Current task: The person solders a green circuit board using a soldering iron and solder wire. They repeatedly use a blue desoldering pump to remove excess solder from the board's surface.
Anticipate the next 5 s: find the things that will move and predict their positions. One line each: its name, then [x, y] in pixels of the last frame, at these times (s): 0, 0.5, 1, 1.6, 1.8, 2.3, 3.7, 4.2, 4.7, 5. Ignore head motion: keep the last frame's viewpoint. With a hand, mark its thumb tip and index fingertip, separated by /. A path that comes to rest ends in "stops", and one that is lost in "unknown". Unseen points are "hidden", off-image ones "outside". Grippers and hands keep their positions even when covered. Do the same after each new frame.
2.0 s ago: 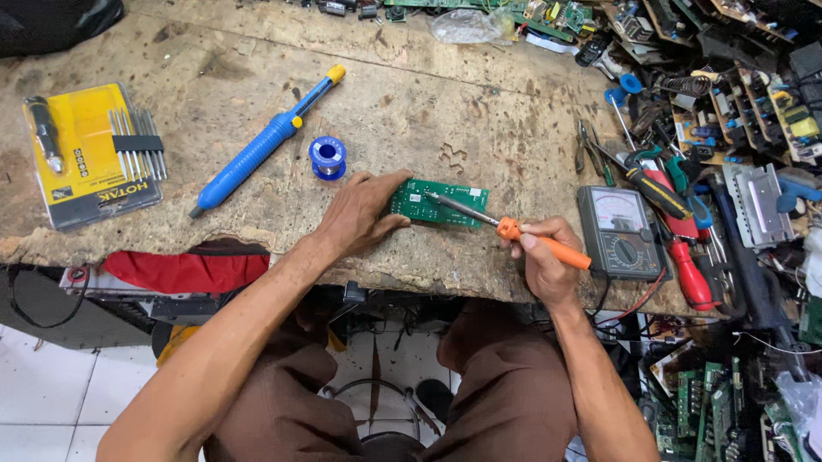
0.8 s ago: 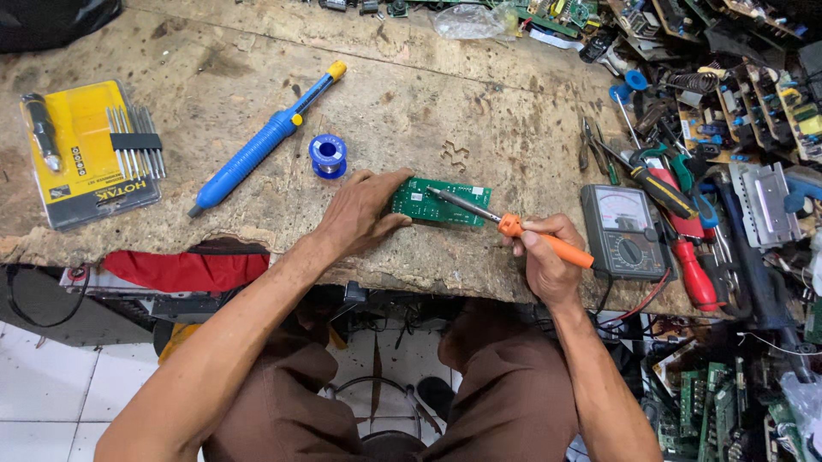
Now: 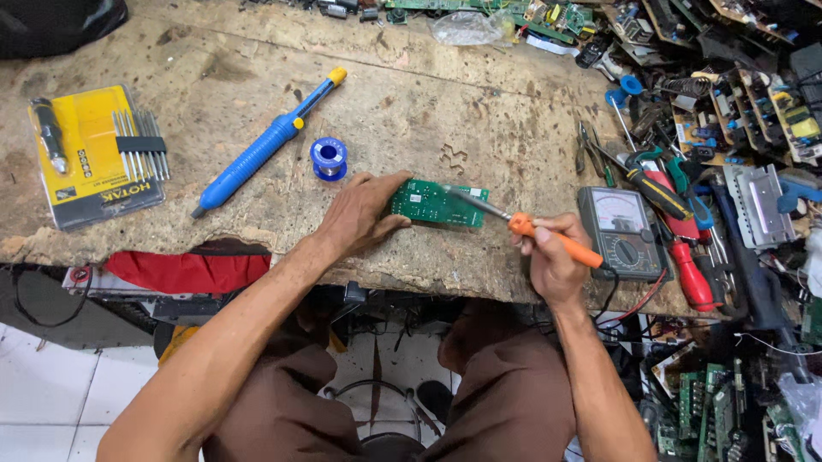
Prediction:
orange-handled soldering iron: [521, 225] [512, 226] [512, 224] [518, 221] [515, 223] [515, 223] [574, 229] [510, 237] [527, 215] [518, 216]
blue desoldering pump: [270, 141] [270, 141] [270, 141] [270, 141] [270, 141] [270, 141] [430, 290] [419, 302] [337, 162] [345, 164]
left hand: [408, 223]/[410, 175] [408, 223]/[411, 174] [405, 224]/[410, 176] [405, 224]/[409, 176] [407, 223]/[411, 175] [407, 224]/[411, 176] [413, 281]/[458, 264] [449, 297]/[471, 287] [331, 199]/[349, 134] [356, 196]/[355, 138]
right hand: [537, 231]/[537, 225] [528, 233]/[529, 229] [528, 231]/[530, 225] [537, 226]/[537, 222] [532, 227]/[533, 223] [533, 224]/[532, 222] [632, 271]/[602, 236] [539, 271]/[520, 244] [547, 214]/[542, 212] [538, 214]/[532, 212]

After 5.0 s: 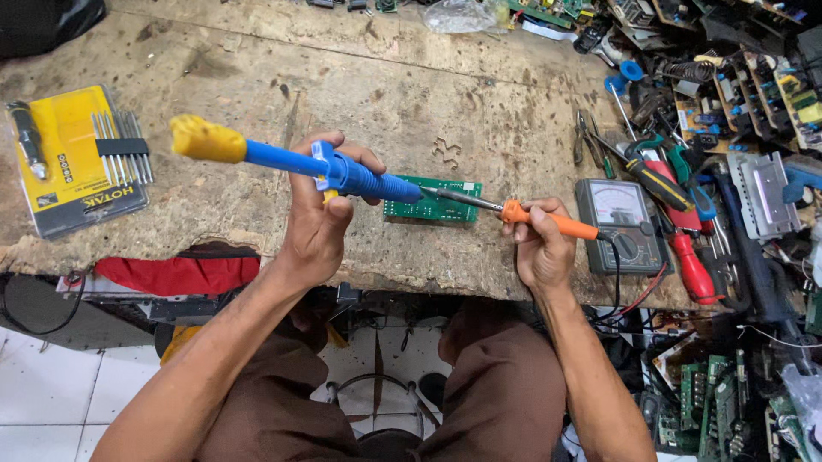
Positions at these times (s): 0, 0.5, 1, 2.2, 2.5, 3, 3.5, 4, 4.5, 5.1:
blue desoldering pump: [324, 168] [330, 178] [335, 181] stops
left hand: [338, 201]/[337, 139] [351, 209]/[348, 149] [355, 212]/[352, 152] [360, 213]/[356, 153] [360, 214]/[356, 154] [356, 214]/[352, 152] [353, 214]/[345, 149] [359, 211]/[350, 147] [361, 211]/[352, 146] [360, 217]/[349, 148]

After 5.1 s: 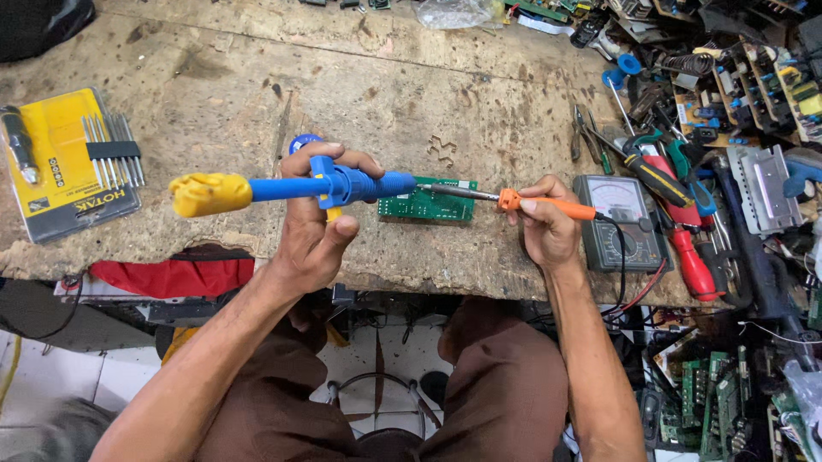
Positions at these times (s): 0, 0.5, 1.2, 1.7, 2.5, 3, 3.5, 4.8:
orange-handled soldering iron: [509, 199] [508, 200] [518, 205] [529, 197] [506, 215] stops
blue desoldering pump: [321, 186] [330, 187] [352, 219] [257, 132] [258, 151] stops
left hand: [348, 220]/[337, 149] [358, 218]/[346, 153] [392, 248]/[373, 183] [304, 141]/[265, 99] [407, 209]/[409, 178] stops
right hand: [526, 207]/[523, 195] [525, 207]/[522, 195] [537, 213]/[534, 200] [552, 201]/[544, 190] [529, 215]/[519, 207] [522, 222]/[516, 213] stops

